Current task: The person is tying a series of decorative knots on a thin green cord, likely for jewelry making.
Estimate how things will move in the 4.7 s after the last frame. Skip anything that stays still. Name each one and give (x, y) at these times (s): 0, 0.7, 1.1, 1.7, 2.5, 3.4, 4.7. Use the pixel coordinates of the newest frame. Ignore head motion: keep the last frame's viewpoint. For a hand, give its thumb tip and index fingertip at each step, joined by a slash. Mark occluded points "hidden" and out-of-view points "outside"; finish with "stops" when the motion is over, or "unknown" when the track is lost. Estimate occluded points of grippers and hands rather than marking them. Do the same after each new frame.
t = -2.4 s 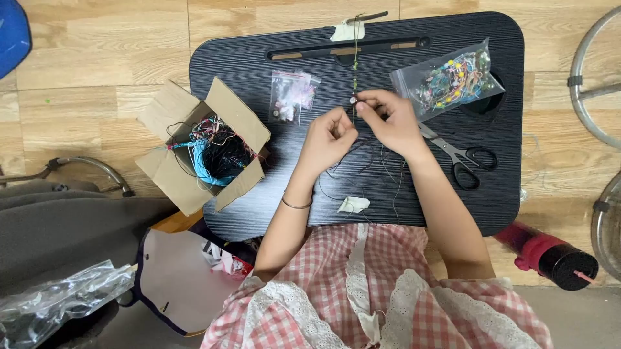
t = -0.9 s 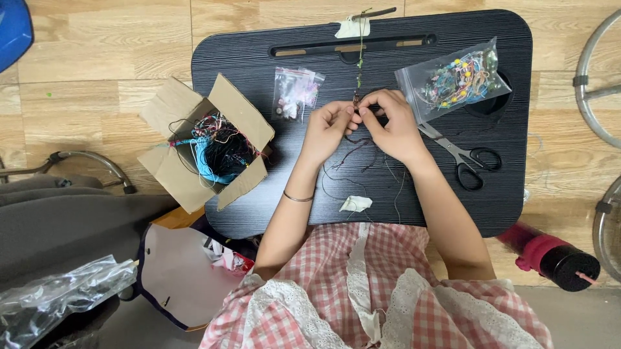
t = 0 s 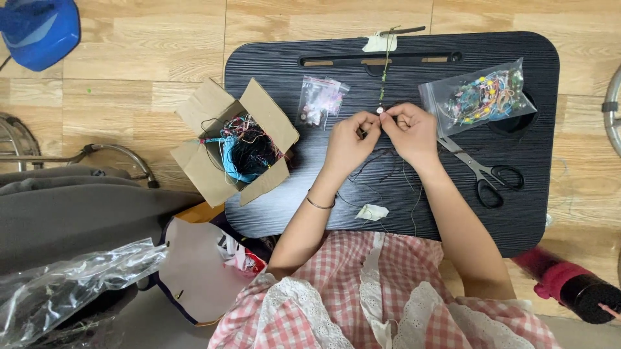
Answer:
green and brown beaded cord bracelet: (379, 111) (378, 108) (376, 107) (379, 110) (370, 99) (373, 104) (359, 93)
left hand: (376, 126)/(381, 125) (372, 112)/(378, 114) (372, 112)/(378, 114) (373, 117)/(378, 119) (363, 110)/(363, 112) (368, 117)/(373, 118) (353, 104)/(357, 103)
right hand: (384, 116)/(386, 116) (386, 115)/(383, 112) (386, 116)/(382, 113) (388, 114)/(388, 113) (424, 210)/(418, 214) (359, 147)/(361, 136) (514, 206)/(496, 209)

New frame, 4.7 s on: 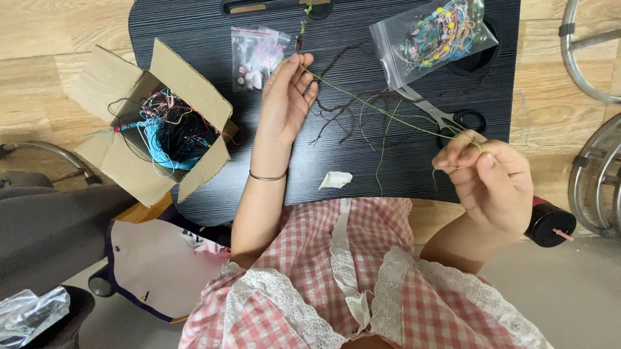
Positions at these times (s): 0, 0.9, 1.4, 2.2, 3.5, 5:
green and brown beaded cord bracelet: (299, 45) (299, 44) (315, 62) (327, 60) stops
left hand: (297, 58)/(301, 57) (296, 58)/(303, 59) (315, 85)/(318, 88) (326, 90)/(330, 80) (328, 90)/(329, 89) (325, 86)/(321, 74)
right hand: (482, 158)/(464, 164) (498, 149)/(502, 170) (553, 41)/(532, 56) (342, 96)/(333, 95) (329, 98)/(337, 92) (323, 100)/(335, 94)

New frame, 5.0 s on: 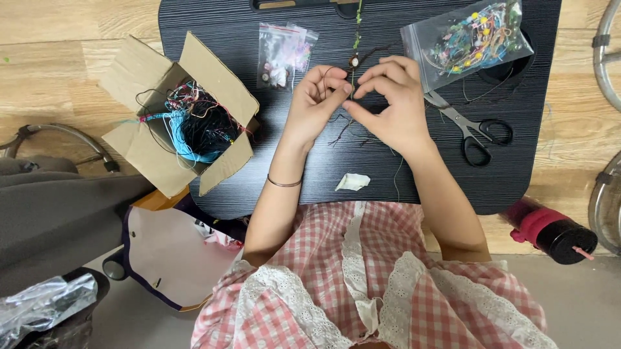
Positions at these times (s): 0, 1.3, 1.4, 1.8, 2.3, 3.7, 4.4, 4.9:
green and brown beaded cord bracelet: (354, 62) (362, 58) (362, 58) (342, 56) (355, 60) (361, 58) (356, 61) (361, 59)
left hand: (348, 88)/(346, 75) (357, 78)/(365, 70) (358, 83)/(364, 77) (336, 75)/(341, 78) (352, 80)/(363, 89) (352, 77)/(364, 75) (352, 78)/(354, 99) (360, 92)/(366, 112)
right hand: (345, 102)/(359, 97) (361, 90)/(358, 93) (362, 89)/(360, 92) (440, 65)/(437, 67) (473, 39)/(468, 29) (369, 68)/(364, 67) (365, 76)/(362, 75) (365, 79)/(361, 76)

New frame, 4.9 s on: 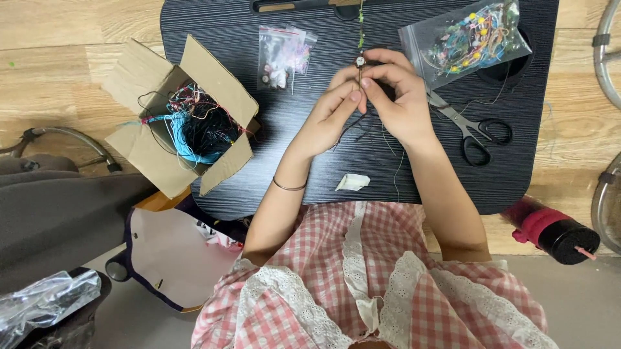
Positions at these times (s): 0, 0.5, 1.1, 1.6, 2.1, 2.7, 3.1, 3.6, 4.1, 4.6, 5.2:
green and brown beaded cord bracelet: (360, 61) (373, 54) (361, 66) (367, 59) (346, 59) (355, 64) stops
left hand: (359, 94)/(365, 113) (366, 94)/(366, 96) (370, 103)/(360, 110) (351, 93)/(351, 103) (334, 92)/(337, 113) (348, 104)/(343, 120) (343, 101)/(332, 114) (347, 102)/(330, 111) (357, 87)/(365, 78) (353, 87)/(361, 103) (363, 93)/(359, 97)
right hand: (364, 80)/(360, 78) (383, 75)/(373, 78) (369, 90)/(361, 90) (441, 58)/(426, 99) outside/(581, 117) (359, 84)/(357, 82) (370, 59)/(366, 55) (372, 70)/(362, 67) (365, 75)/(359, 80) (360, 76)/(354, 75) (370, 78)/(359, 76)

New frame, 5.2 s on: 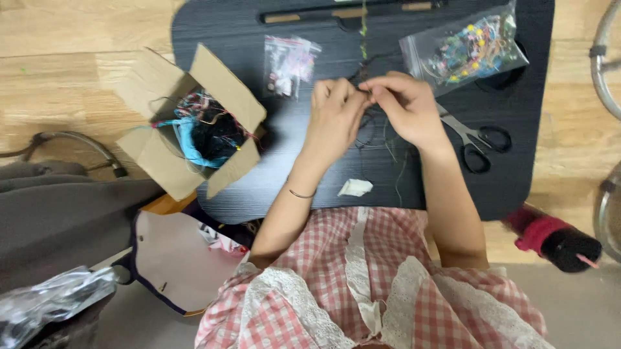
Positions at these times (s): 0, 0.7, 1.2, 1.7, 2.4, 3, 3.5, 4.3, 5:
green and brown beaded cord bracelet: (363, 75) (379, 64) (363, 66) (362, 67) (368, 66) (372, 63) (372, 66) (368, 73) (372, 73)
left hand: (368, 103)/(365, 107) (374, 98)/(375, 87) (352, 86)/(361, 91) (359, 97)/(366, 107) (364, 93)/(370, 114) (371, 87)/(374, 94) (369, 86)/(378, 91) (359, 97)/(373, 96) (363, 100)/(371, 102)
right hand: (376, 89)/(365, 87) (391, 74)/(389, 69) unknown

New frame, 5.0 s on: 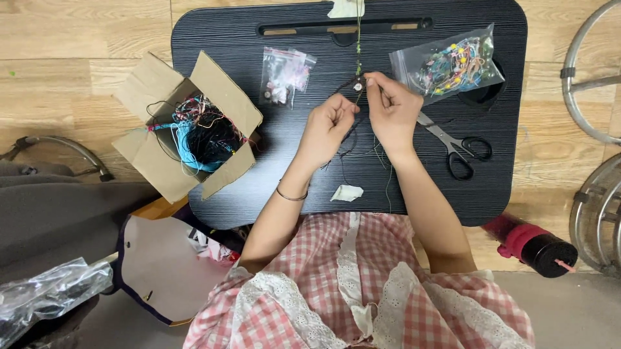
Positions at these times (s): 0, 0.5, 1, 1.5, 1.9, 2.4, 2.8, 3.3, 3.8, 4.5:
left hand: (350, 111)/(357, 113) (350, 110)/(363, 101) (348, 109)/(360, 99) (351, 108)/(354, 99) (353, 112)/(355, 104) (351, 110)/(355, 103) (347, 108)/(351, 114) (352, 104)/(357, 110) (362, 118)/(362, 112) (357, 116)/(355, 112)
right hand: (371, 80)/(367, 74) (375, 84)/(370, 78) (374, 85)/(367, 80) (367, 86)/(362, 81) (367, 87)/(362, 82) (366, 86)/(364, 83) (357, 98)/(355, 93) (359, 99)/(356, 94) (369, 99)/(354, 97) (364, 103)/(357, 104)

